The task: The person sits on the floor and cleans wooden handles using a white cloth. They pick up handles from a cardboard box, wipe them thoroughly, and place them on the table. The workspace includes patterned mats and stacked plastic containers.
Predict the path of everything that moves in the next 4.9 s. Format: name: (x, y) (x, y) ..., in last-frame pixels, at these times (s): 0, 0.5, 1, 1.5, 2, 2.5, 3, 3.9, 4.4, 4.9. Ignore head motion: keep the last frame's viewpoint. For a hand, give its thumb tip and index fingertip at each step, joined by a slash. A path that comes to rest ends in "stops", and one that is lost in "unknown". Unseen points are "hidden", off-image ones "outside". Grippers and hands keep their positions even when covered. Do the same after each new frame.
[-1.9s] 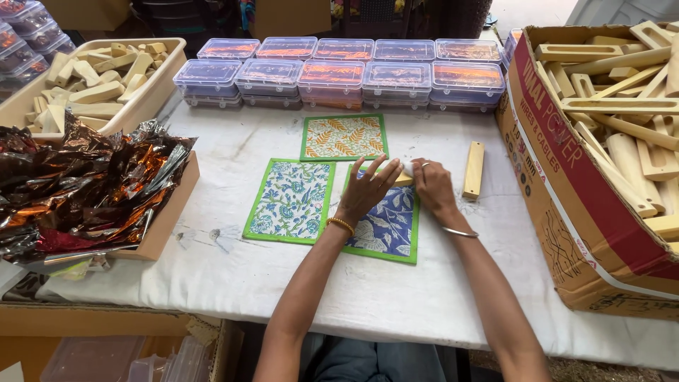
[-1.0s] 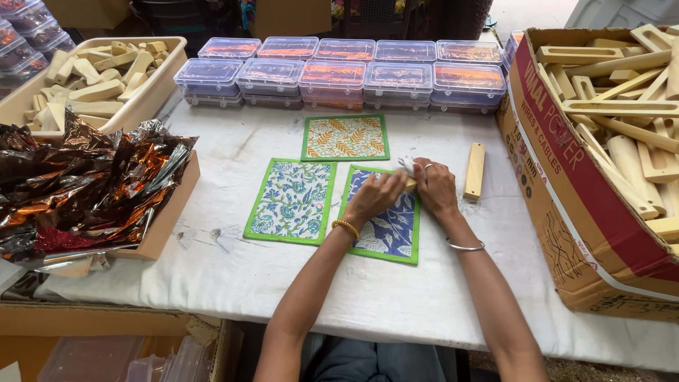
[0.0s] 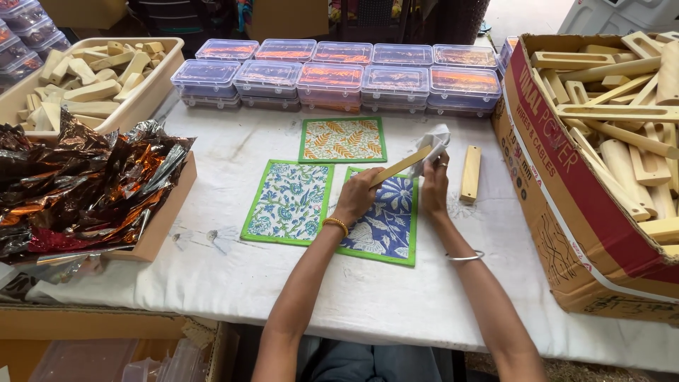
slotted wooden handle: (401, 166) (400, 170) (401, 180) (400, 160) (362, 165) (372, 156) (392, 172) (389, 179) (389, 183) (384, 169)
small white cloth: (433, 144) (431, 150) (428, 161) (407, 169) (383, 181) (408, 170) (419, 162) (418, 168) (420, 170) (428, 166)
left hand: (380, 182)/(383, 170) (380, 188)/(389, 181) (383, 184)/(386, 174) (402, 184)/(388, 161) (377, 163)/(377, 175) (344, 151)/(345, 152) (384, 174)/(384, 183) (388, 183)/(373, 185) (389, 182)/(375, 191) (388, 186)/(373, 168)
right hand: (430, 158)/(432, 147) (431, 159)/(432, 141) (431, 155)/(437, 142) (402, 164)/(399, 158) (380, 184)/(385, 159) (412, 155)/(406, 153) (416, 158)/(420, 144) (412, 160)/(411, 165) (413, 161)/(417, 163) (427, 165)/(437, 155)

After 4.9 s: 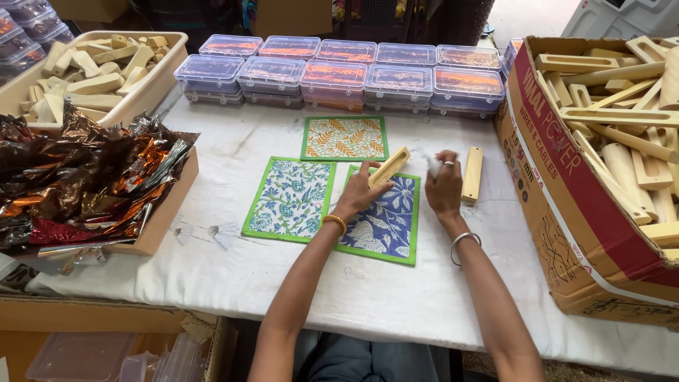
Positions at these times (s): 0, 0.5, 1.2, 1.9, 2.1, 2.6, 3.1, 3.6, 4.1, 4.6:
slotted wooden handle: (388, 168) (403, 170) (392, 173) (385, 175) (388, 173) (390, 174) (389, 176) (387, 175) (397, 173) (390, 167)
small white cloth: (433, 166) (378, 177) (379, 176) (404, 167) (408, 164) (416, 162) (413, 163) (407, 165) (364, 186) (384, 171)
left hand: (392, 184)/(377, 167) (383, 191)/(384, 171) (382, 190)/(384, 169) (384, 186)/(384, 165) (386, 187)/(385, 165) (386, 190)/(383, 168) (388, 192)/(383, 172) (384, 188)/(379, 169) (376, 186)/(367, 153) (359, 158)/(367, 156)
right hand: (431, 164)/(442, 155) (386, 188)/(383, 175) (386, 179)/(385, 174) (405, 172)/(404, 169) (410, 170)/(411, 167) (413, 169)/(414, 167) (414, 172)/(413, 169) (406, 170)/(402, 159) (373, 193)/(360, 173) (391, 182)/(384, 161)

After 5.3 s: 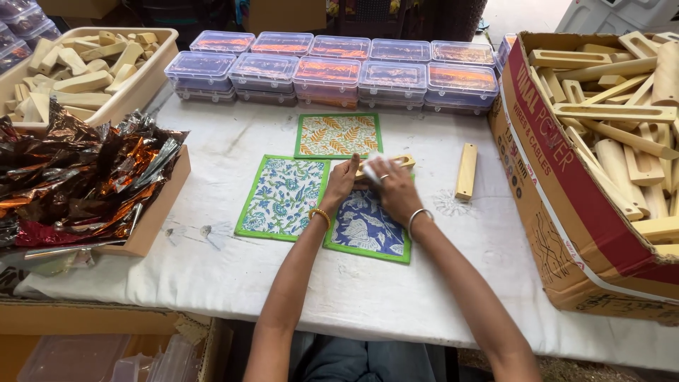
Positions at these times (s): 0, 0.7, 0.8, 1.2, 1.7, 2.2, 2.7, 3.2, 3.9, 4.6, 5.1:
slotted wooden handle: (386, 166) (392, 157) (399, 153) (392, 141) (380, 144) stops
slotted wooden handle: (466, 172) (466, 172) (466, 172) (456, 162) (446, 152) (398, 181) (402, 176) (390, 176) stops
small white cloth: (371, 171) (439, 149) (448, 150) (474, 143) (448, 157) (420, 161) (386, 177) (413, 173) (416, 169) (407, 166) (420, 158)
left hand: (357, 155)/(369, 163) (376, 162)/(375, 156) (387, 160)/(386, 153) (398, 162)/(362, 131) (378, 168)/(371, 147) (378, 183)/(382, 163) (378, 186)/(376, 171) stops
right hand: (383, 184)/(371, 161) (439, 159)/(444, 146) (449, 157)/(454, 146) (464, 158)/(477, 139) (445, 169)/(461, 146) (429, 162)/(433, 158) (385, 189)/(380, 176) (414, 174)/(411, 171) (416, 174)/(412, 169) (411, 174)/(408, 172) (417, 174)/(414, 172)

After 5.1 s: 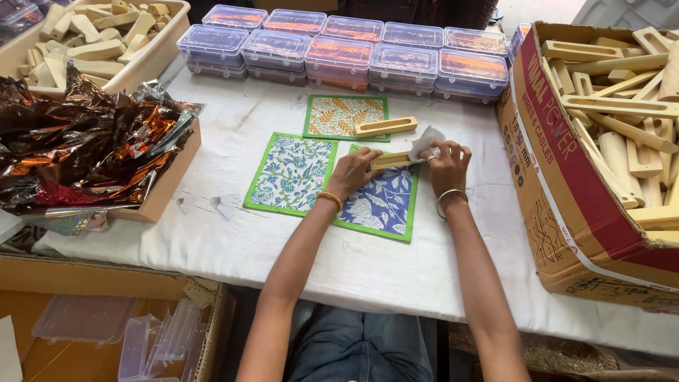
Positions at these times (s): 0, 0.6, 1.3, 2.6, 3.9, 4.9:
small white cloth: (426, 142) (419, 144) (424, 144) (383, 152) (414, 155) (410, 158)
left hand: (382, 173)/(380, 154) (382, 174)/(380, 155) (383, 175)/(380, 157) (384, 176)/(375, 136) (390, 164)/(379, 145) (370, 152)/(351, 139)
right hand: (423, 158)/(420, 156) (416, 160)/(411, 158) (419, 159)/(415, 155) (392, 158)/(391, 148) (428, 162)/(417, 147) (420, 161)/(408, 149)

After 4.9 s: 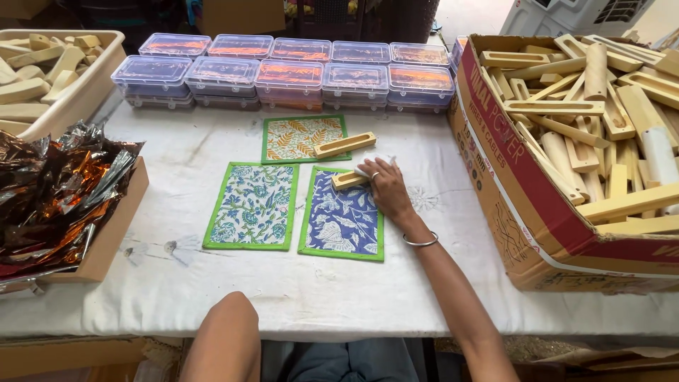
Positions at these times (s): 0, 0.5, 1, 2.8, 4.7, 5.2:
small white cloth: (364, 172) (365, 167) (388, 163) (377, 165) (375, 173) (367, 175)
left hand: (316, 176)/(295, 166) (340, 182)/(312, 168) (367, 187)/(334, 171) unknown
right hand: (374, 174)/(361, 164) (375, 175)/(362, 162) (396, 175)/(387, 159) (387, 173)/(376, 157) (387, 181)/(374, 166) (380, 182)/(367, 168)

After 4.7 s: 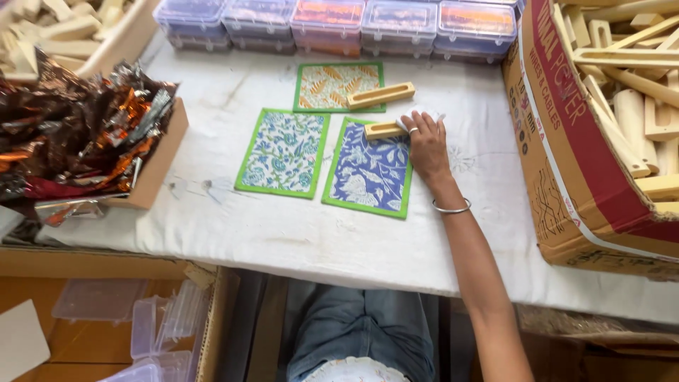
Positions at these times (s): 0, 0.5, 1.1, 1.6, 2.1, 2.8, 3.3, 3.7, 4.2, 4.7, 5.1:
slotted wooden handle: (389, 129) (389, 129) (389, 129) (389, 129) (375, 116) (404, 140) (416, 140) (398, 137) (400, 136) (416, 134) (397, 137)
small white cloth: (404, 124) (395, 126) (407, 123) (399, 120) (409, 126) (424, 136) (407, 133) (438, 125) (438, 125) (399, 134) (422, 125)
right hand: (416, 134)/(405, 117) (409, 135)/(397, 118) (411, 128)/(400, 113) (408, 131)/(402, 113) (392, 109)/(391, 100) (427, 143)/(423, 132) (410, 146)/(406, 135) (433, 136)/(427, 129) (427, 139)/(425, 133) (398, 149)/(396, 139) (420, 137)/(419, 131)

